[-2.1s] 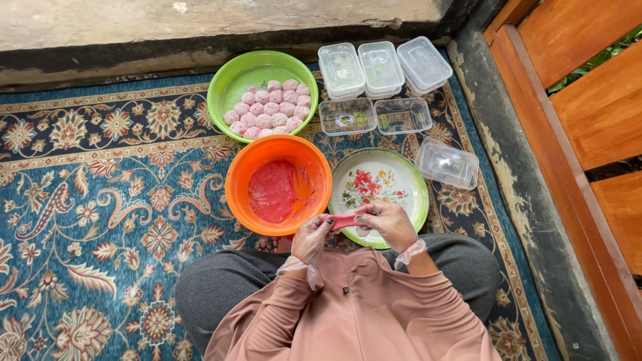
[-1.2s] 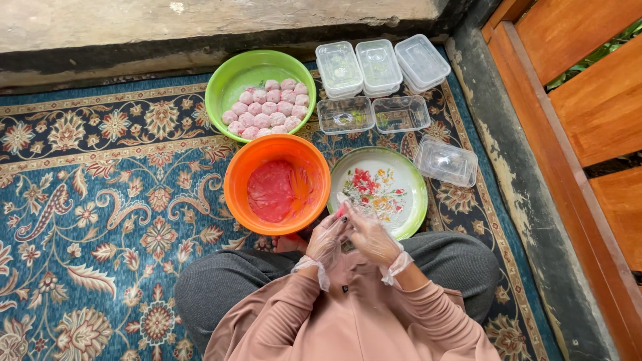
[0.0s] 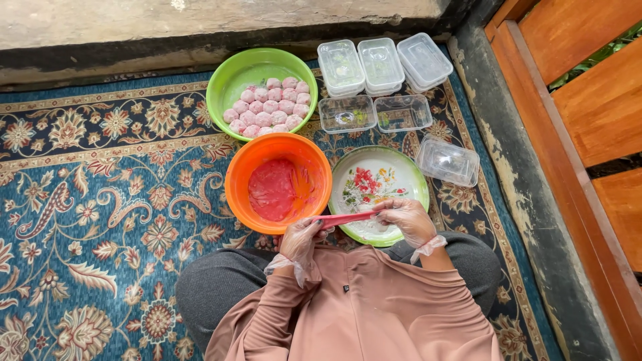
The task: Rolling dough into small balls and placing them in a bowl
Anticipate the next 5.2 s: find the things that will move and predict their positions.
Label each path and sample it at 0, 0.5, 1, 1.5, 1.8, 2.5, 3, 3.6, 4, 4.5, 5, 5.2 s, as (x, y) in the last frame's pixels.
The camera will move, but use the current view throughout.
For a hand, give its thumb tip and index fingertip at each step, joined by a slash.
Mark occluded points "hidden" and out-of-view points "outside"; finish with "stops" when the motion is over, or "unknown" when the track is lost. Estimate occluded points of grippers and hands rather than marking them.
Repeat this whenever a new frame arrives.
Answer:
left hand: (322, 219)/(322, 217) (344, 213)/(346, 209) (343, 221)/(346, 221) (323, 220)/(327, 224) (333, 218)/(339, 216) (344, 227)/(347, 226) (330, 221)/(331, 221) (344, 213)/(345, 208) (345, 217)/(345, 212) (334, 225)/(336, 223) (340, 220)/(341, 215) (351, 219)/(345, 206)
right hand: (377, 218)/(374, 206) (355, 227)/(336, 202) (346, 222)/(340, 214) (368, 220)/(364, 210) (364, 218)/(360, 203) (344, 225)/(339, 213) (367, 222)/(363, 213) (356, 236)/(344, 204) (343, 225)/(347, 194) (363, 221)/(356, 212) (362, 228)/(353, 203) (350, 244)/(337, 206)

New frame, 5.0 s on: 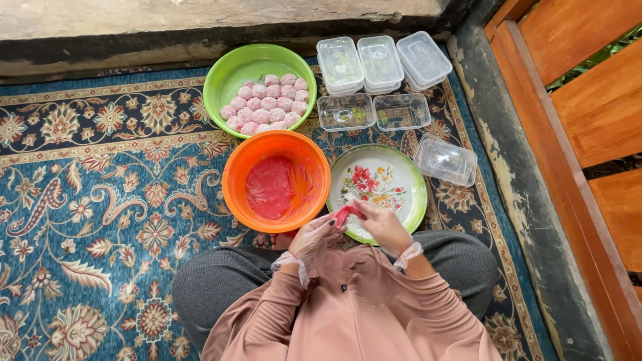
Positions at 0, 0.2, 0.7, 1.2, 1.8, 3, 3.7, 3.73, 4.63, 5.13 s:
left hand: (338, 219)/(339, 213) (349, 217)/(343, 205) (343, 218)/(344, 216) (329, 217)/(331, 217) (342, 214)/(346, 210) (327, 216)/(329, 217) (347, 213)/(347, 209) (348, 213)/(347, 208) (326, 218)/(326, 219) (339, 212)/(342, 210)
right hand: (360, 226)/(351, 202) (348, 243)/(335, 205) (338, 233)/(334, 208) (362, 219)/(359, 207) (361, 231)/(346, 201) (365, 221)/(363, 210) (356, 237)/(342, 206) (354, 235)/(343, 204) (360, 221)/(360, 210) (350, 214)/(350, 206)

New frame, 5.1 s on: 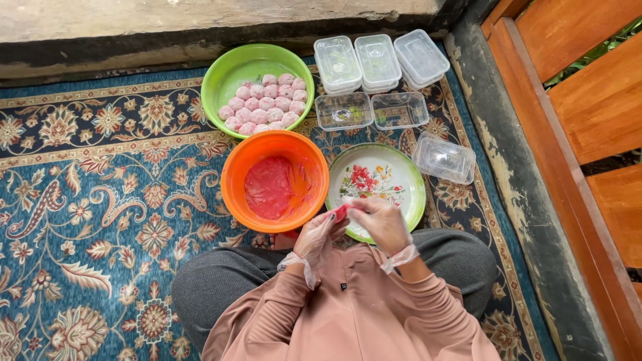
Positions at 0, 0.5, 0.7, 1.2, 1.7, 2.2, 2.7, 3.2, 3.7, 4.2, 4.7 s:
small piece of pink dough: (341, 213) (346, 208) (363, 198) (336, 231) (333, 230) (329, 228) (342, 213) (323, 232) (324, 230) (326, 227) hidden
left hand: (337, 211)/(341, 209) (330, 229)/(347, 211) (302, 206)/(344, 205) (302, 203)/(347, 203) (306, 213)/(333, 205) (309, 201)/(337, 195) (303, 207)/(339, 198) (317, 202)/(329, 195) (320, 237)/(311, 203) (302, 231)/(299, 194) (290, 224)/(292, 184)
right hand: (348, 213)/(349, 204) (349, 208)/(345, 205) (368, 197)/(366, 192) (341, 229)/(332, 220) (335, 241)/(318, 222) (319, 236)/(323, 214) (343, 211)/(340, 204) (337, 246)/(319, 224) (310, 236)/(309, 199) (315, 233)/(321, 193) (306, 210)/(313, 166)

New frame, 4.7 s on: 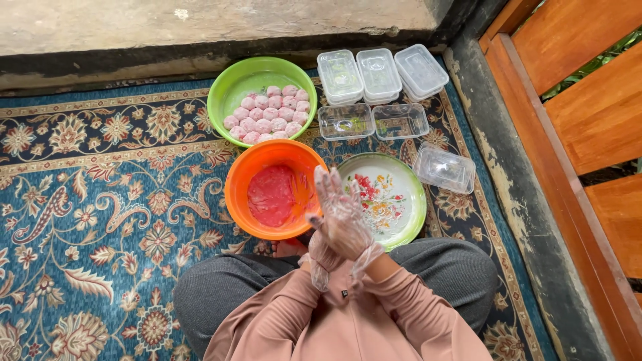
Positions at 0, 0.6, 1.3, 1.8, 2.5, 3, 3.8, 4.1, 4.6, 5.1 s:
small piece of pink dough: hidden hidden hidden hidden hidden hidden (325, 227) (326, 223) (351, 209) (360, 226)
left hand: (292, 233)/(295, 194) (296, 229)/(308, 184) (288, 208)/(319, 179) (309, 203)/(338, 190) (307, 215)/(316, 175) (299, 209)/(324, 182) (297, 193)/(332, 184) (301, 198)/(332, 187) (319, 205)/(317, 185) (301, 210)/(295, 188)
right hand: (308, 219)/(316, 176) (299, 238)/(308, 191) (308, 238)/(323, 192) (312, 215)/(327, 177) (309, 216)/(326, 176) (310, 237)/(323, 192) (326, 228)/(322, 211) (329, 219)/(327, 195) (346, 208)/(345, 202) (370, 223)/(364, 211)

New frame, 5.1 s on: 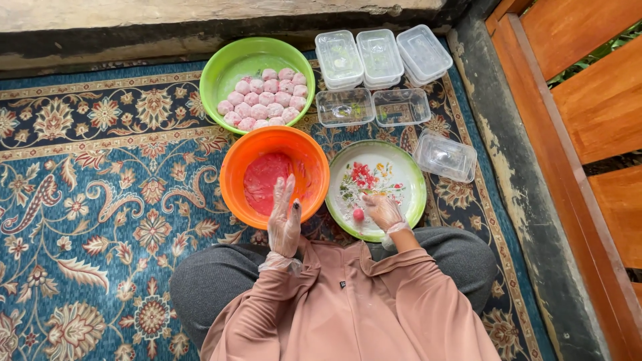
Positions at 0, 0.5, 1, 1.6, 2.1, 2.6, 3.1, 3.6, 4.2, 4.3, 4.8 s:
small piece of pink dough: (358, 215) (351, 212) (348, 215) (360, 224) (354, 211) (350, 206) (347, 204) (348, 208) (351, 199) (347, 199) (355, 206)
left hand: (298, 200)/(292, 177) (294, 207)/(281, 187) (294, 207)/(283, 188) (294, 207)/(284, 189) (293, 207)/(287, 190) (295, 209)/(287, 192) stops
right hand: (368, 211)/(362, 199) (351, 210)/(349, 202) (346, 215)/(341, 201) (357, 229)/(358, 223) (366, 197)/(358, 192) (349, 207)/(347, 198) (349, 209)/(342, 194) (362, 213)/(364, 206) (347, 200)/(347, 193) (344, 200)/(340, 189) (351, 205)/(351, 200)

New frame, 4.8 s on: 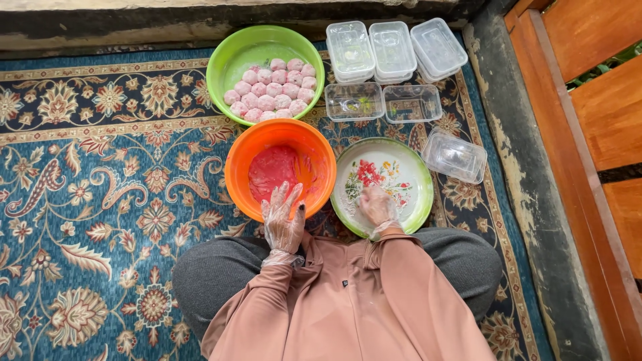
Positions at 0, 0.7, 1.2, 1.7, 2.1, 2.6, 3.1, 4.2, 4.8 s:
small piece of pink dough: (361, 201) (354, 201) (348, 200) (351, 202) hidden hidden hidden (357, 216) (367, 194)
left hand: (304, 204)/(299, 186) (305, 205)/(300, 188) (304, 204)/(299, 189) (304, 204)/(299, 189) (303, 204)/(299, 188) (302, 205)/(299, 189) (302, 205)/(299, 189) (306, 204)/(301, 188) (274, 176)/(267, 159)
right hand: (357, 199)/(357, 194) (361, 197)/(361, 195) (344, 207)/(342, 198) (344, 211)/(347, 207) (346, 205)/(343, 207) (350, 218)/(355, 211) (339, 208)/(337, 204) (351, 219)/(356, 213) (370, 193)/(368, 191)

